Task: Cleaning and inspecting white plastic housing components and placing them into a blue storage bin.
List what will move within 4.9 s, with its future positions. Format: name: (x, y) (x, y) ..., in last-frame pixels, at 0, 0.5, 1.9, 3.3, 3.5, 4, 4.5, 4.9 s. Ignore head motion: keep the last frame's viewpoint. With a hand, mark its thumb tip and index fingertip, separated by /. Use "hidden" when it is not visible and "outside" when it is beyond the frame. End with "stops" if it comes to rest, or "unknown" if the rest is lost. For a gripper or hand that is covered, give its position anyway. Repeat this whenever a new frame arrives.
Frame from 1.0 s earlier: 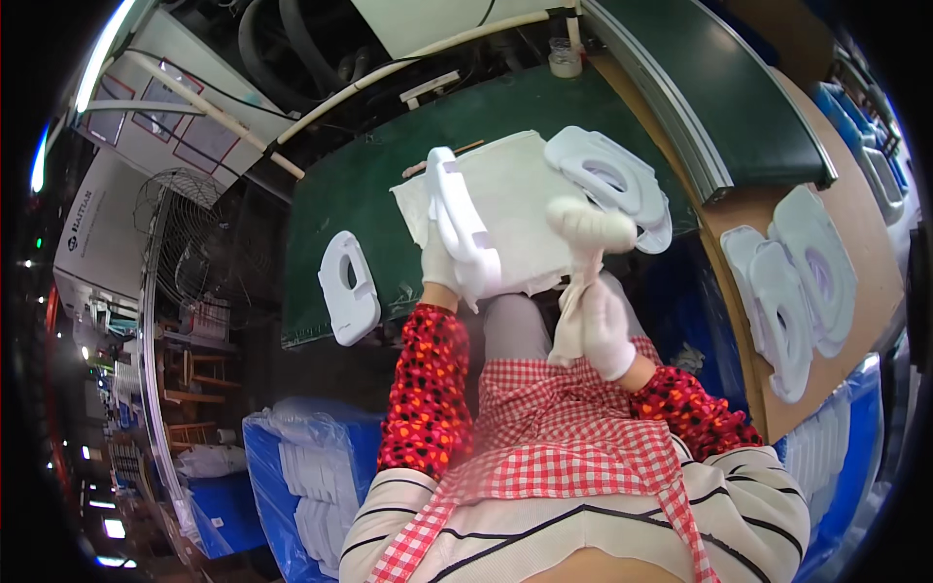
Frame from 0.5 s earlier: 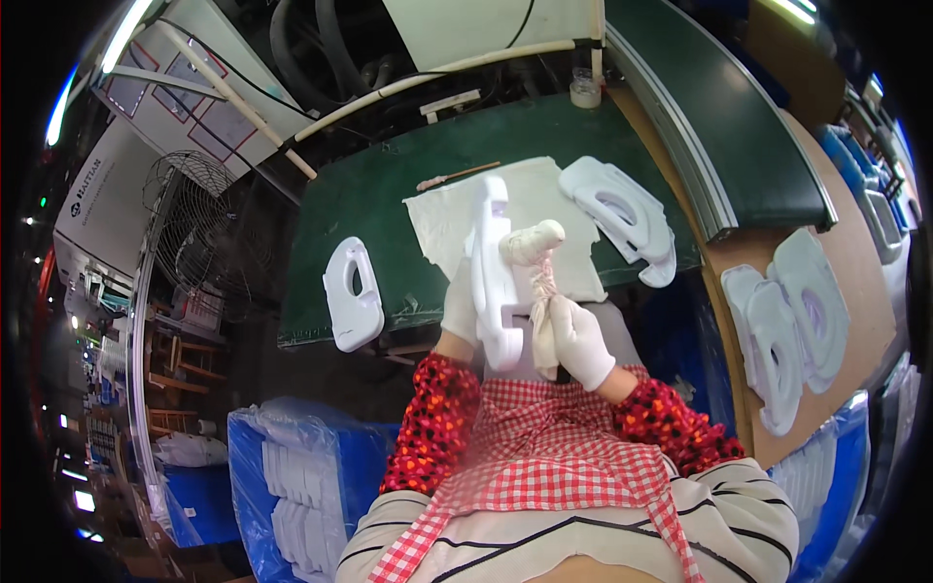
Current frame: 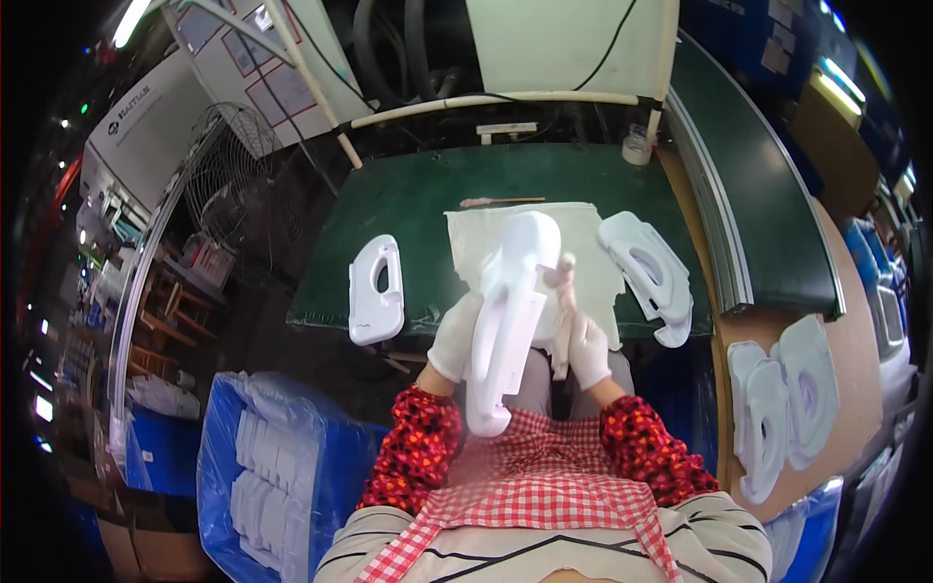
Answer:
white plastic housing: (509, 318) (490, 347) (364, 286) (368, 278) (371, 271) (370, 267) (358, 275) (358, 275)
pair of white plastic housing halves: (647, 273) (647, 273) (647, 273) (647, 273) (647, 273) (646, 272) (644, 261) (567, 272)
left hand: (480, 302)/(492, 304) (465, 335)/(508, 341) (333, 283)/(335, 289) (373, 300)/(339, 279) (388, 319)/(360, 281) (381, 304)/(360, 278) (462, 299)/(455, 279) (575, 292)/(570, 268)
right hand: (570, 316)/(565, 321) (569, 363)/(572, 331) (647, 357)/(648, 353) (625, 373)/(626, 371) (627, 368)/(629, 366) (673, 321)/(678, 325) (661, 319)/(656, 313) (591, 380)/(601, 352)

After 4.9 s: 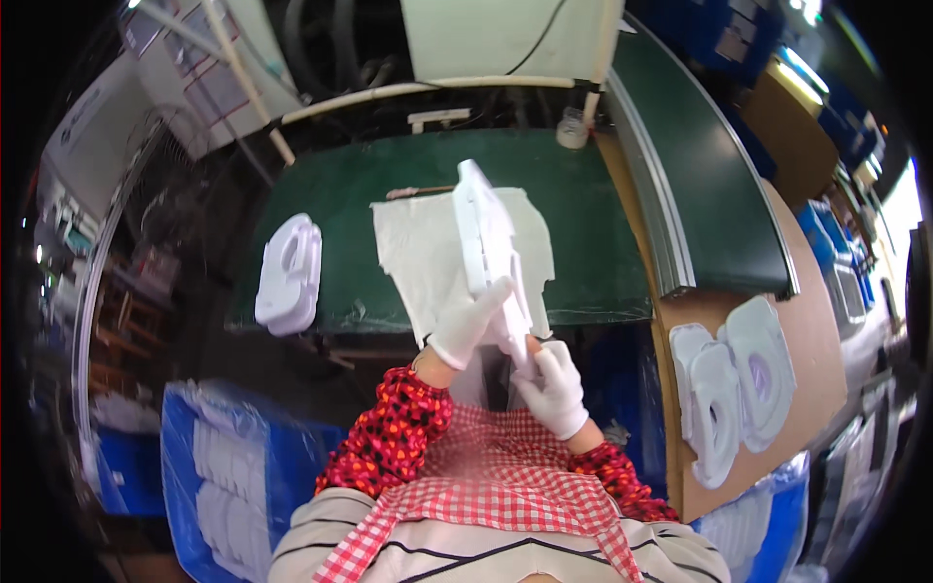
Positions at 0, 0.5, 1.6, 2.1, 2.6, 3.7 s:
pair of white plastic housing halves: (491, 262) (485, 279) (494, 287) (498, 289) (499, 299) (543, 345)
left hand: (500, 283)/(496, 258) (485, 329)/(475, 283) (470, 326)/(466, 271) (493, 343)/(464, 279) (504, 365)/(468, 294) (509, 406)/(500, 365)
right hand: (524, 373)/(531, 344) (493, 413)/(501, 345) (501, 408)/(515, 331) (519, 408)/(522, 333) (514, 420)/(525, 341) (579, 325)/(597, 290)

